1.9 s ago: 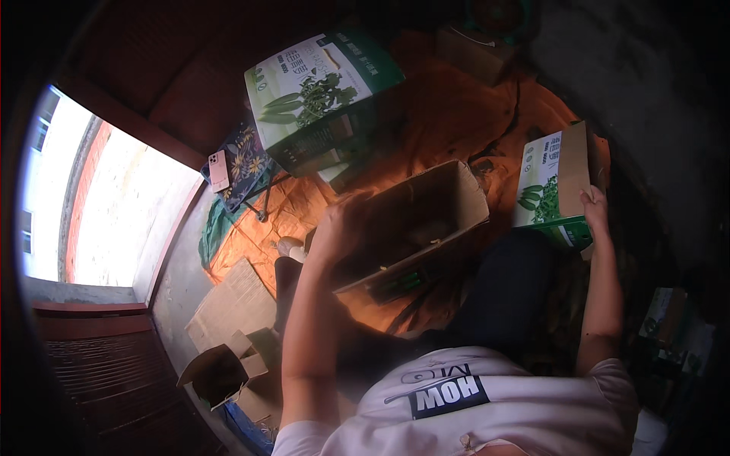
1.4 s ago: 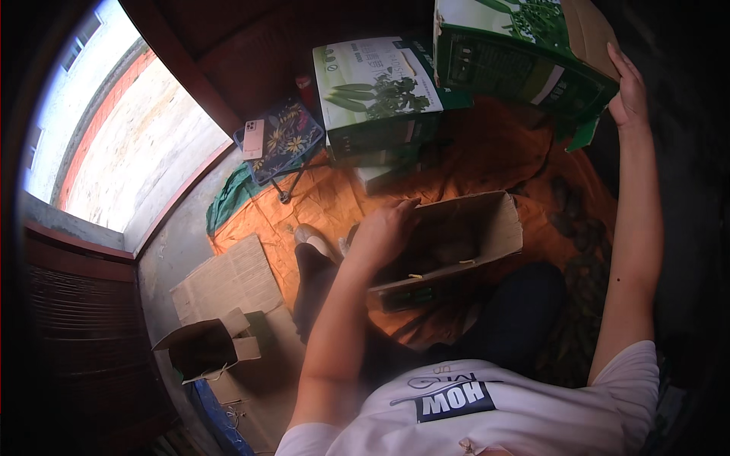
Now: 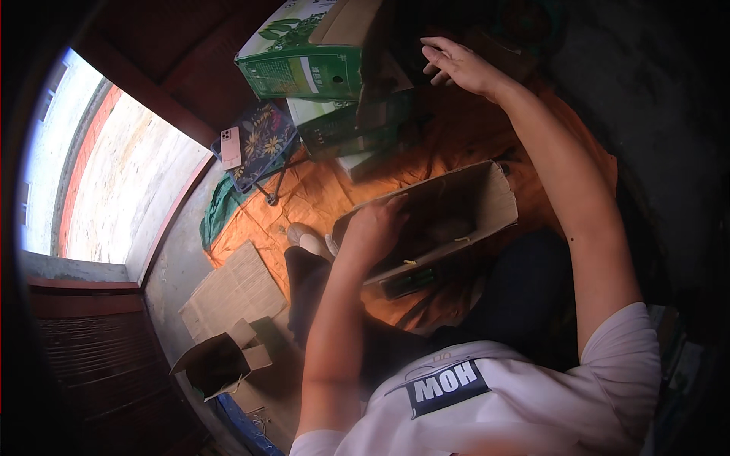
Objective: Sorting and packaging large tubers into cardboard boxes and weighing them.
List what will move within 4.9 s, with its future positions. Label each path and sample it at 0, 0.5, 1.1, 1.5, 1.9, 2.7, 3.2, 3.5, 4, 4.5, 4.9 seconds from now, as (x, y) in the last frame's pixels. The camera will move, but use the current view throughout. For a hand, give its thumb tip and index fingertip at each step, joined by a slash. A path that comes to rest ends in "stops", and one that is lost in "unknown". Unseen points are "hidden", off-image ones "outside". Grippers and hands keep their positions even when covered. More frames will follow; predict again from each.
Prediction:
green and white printed carton: hidden (615, 321) (615, 321) (593, 233) (590, 221) (479, 88) (460, 109) stops
left hand: (404, 216)/(403, 197) (428, 219)/(434, 206) (388, 206)/(391, 197) (377, 211)/(377, 204) (387, 197)/(386, 188) (390, 185)/(393, 168) (394, 190)/(397, 175) (390, 199)/(393, 187) (382, 210)/(392, 199) (397, 220)/(403, 207) (390, 222)/(397, 211)
right hand: (423, 47)/(424, 42) (576, 265)/(576, 263) (598, 306)/(602, 310) (620, 267)/(619, 265) (617, 241)/(614, 240) (483, 80)/(489, 75) (506, 130)/(499, 115) (560, 222)/(558, 214) (520, 310)/(521, 309) (523, 320)/(536, 314) (521, 322)/(528, 314)

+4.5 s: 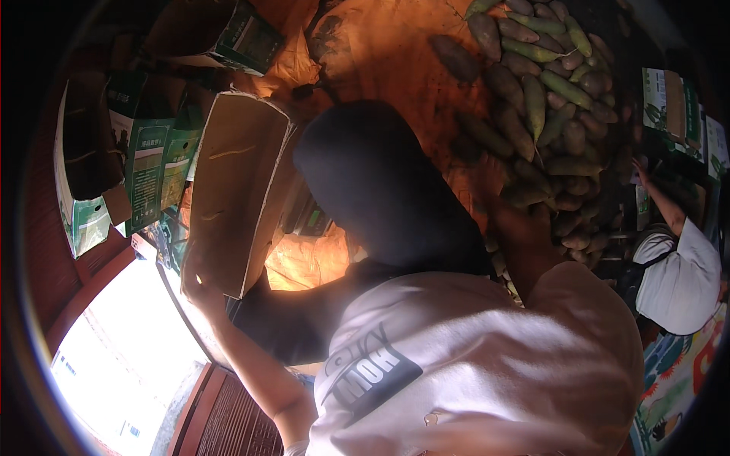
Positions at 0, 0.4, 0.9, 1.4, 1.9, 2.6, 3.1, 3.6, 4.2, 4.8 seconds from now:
white green radish carton: hidden (631, 270) (631, 270) (631, 270) (631, 270) (631, 270) (458, 17) (419, 11) (391, 29) outside
stout brownish green tuber: hidden hidden hidden (434, 46) (136, 245) hidden hidden hidden hidden hidden
left hand: (196, 259)/(194, 241) (196, 263)/(193, 249) (196, 270)/(194, 256) (167, 277)/(161, 267) (183, 260)/(173, 242) (195, 250)/(189, 232) (177, 254)/(163, 242) (178, 256)/(169, 246) (178, 272)/(171, 263) (168, 273)/(159, 263)
right hand: (474, 168)/(485, 152) (474, 170)/(478, 156) (465, 164)/(465, 145) (427, 61)/(446, 31) (154, 244)/(116, 244) (202, 227)/(193, 230) (527, 60)/(534, 56) (488, 75)/(499, 64) (451, 66)/(455, 60) outside

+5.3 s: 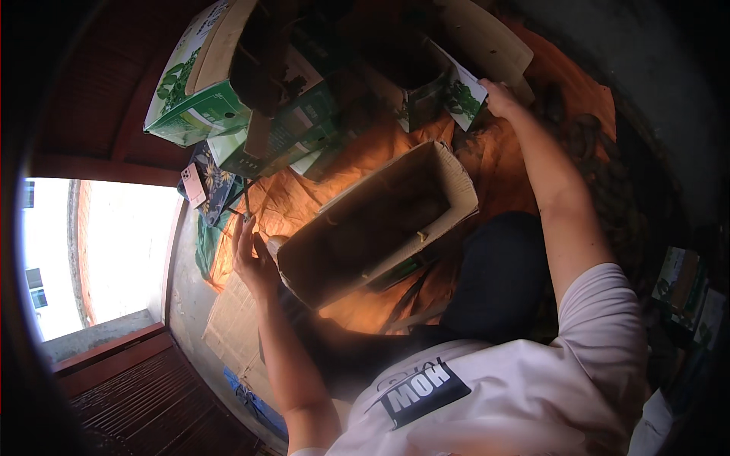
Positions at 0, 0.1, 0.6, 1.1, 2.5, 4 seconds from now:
white green radish carton: (477, 66) (479, 75) (490, 110) stops
left hand: (255, 235)/(252, 217) (256, 234)/(255, 216) (249, 243)/(248, 229) (251, 247)/(251, 232) (299, 244)/(305, 228) (302, 229)/(298, 215)
right hand: (490, 97)/(477, 78) (491, 106)/(476, 85) (546, 223)/(547, 215) (525, 270)/(534, 258) (382, 237)/(361, 223) (548, 288)/(548, 287)

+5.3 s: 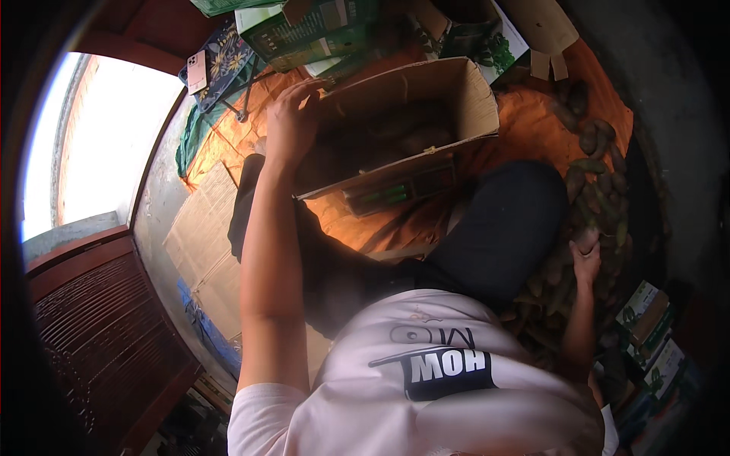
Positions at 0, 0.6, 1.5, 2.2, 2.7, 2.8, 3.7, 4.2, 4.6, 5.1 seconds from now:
reddish brown tuber: (585, 239) (372, 124) hidden hidden hidden hidden hidden hidden hidden hidden
dark green tuber: hidden hidden hidden hidden hidden (555, 265) (421, 121) (431, 119) stops
long green tuber: (464, 85) (464, 85) (464, 85) (464, 85) (464, 85) (464, 85) (464, 85) (464, 85) (453, 82) (446, 88)
left hand: (316, 95)/(322, 82) (306, 107)/(307, 92) (312, 106)/(316, 93) (272, 106)/(280, 91) (289, 101)/(296, 87) (292, 100)/(298, 86) (312, 112)/(316, 99) (323, 100)/(326, 93) (326, 90)/(324, 91) (323, 94)/(325, 92)
right hand: (574, 242)/(595, 234) (389, 138)/(372, 98) (580, 197)/(583, 188) (529, 282)/(544, 279) (528, 271)/(546, 265) (532, 262)/(547, 255) (431, 122)/(420, 91) (517, 110)/(519, 101) (483, 98)/(482, 83) (463, 103)/(472, 82)

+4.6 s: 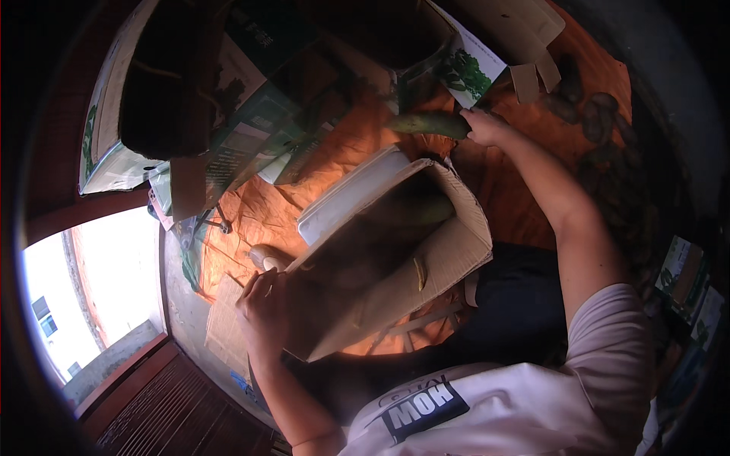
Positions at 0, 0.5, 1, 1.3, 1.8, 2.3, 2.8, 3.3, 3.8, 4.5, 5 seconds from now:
open brown cardboard box: (382, 256) (384, 257) (378, 265) (369, 262) stops
long green tuber: (431, 124) (425, 130) (529, 182) (573, 196) (613, 188) (378, 230) (390, 236) stops
left hand: (279, 275)/(279, 272) (280, 280)/(280, 273) (276, 296)/(268, 276) (277, 304)/(269, 288) (270, 317)/(262, 305) (275, 312)/(273, 296) (272, 300)/(269, 286) (261, 291)/(258, 276) (252, 299)/(248, 284) (240, 304)/(239, 288) (246, 292)/(245, 274)
right hand: (471, 138)/(465, 116) (450, 148)/(453, 116) (546, 195)/(548, 167) (586, 226)/(604, 200) (621, 250)/(651, 214) (416, 298)/(401, 248) (623, 243)/(629, 219) (583, 275)/(589, 263) (579, 275)/(581, 260) unknown

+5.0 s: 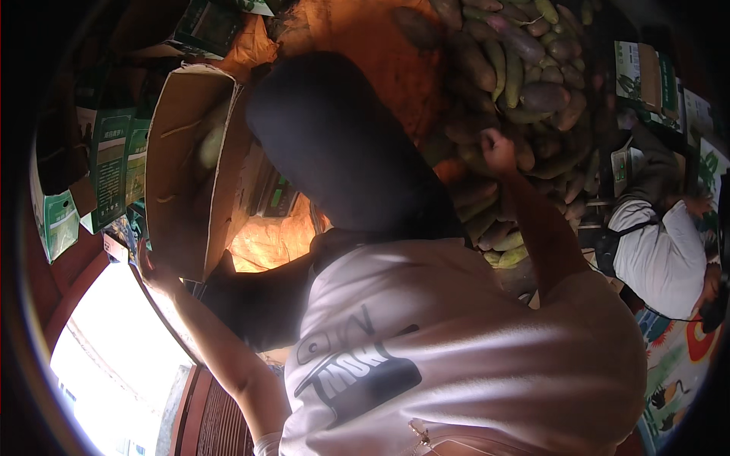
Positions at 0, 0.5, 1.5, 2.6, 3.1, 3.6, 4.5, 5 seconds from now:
plump pale green tuber: hidden hidden hidden (513, 48) outside (184, 220) (215, 219) (215, 219)
left hand: (149, 249)/(145, 237) (151, 253)/(147, 243) (149, 254)/(143, 242) (128, 248)/(125, 237) (150, 237)/(143, 225) (152, 241)/(146, 229) (146, 243)/(134, 233) (137, 246)/(126, 237)
right hand: (488, 139)/(485, 130) (502, 138)/(501, 132) (498, 102)/(506, 100) (534, 39)/(541, 47) outside (165, 196)/(176, 189) (197, 47)/(192, 41) (184, 67)/(182, 62)

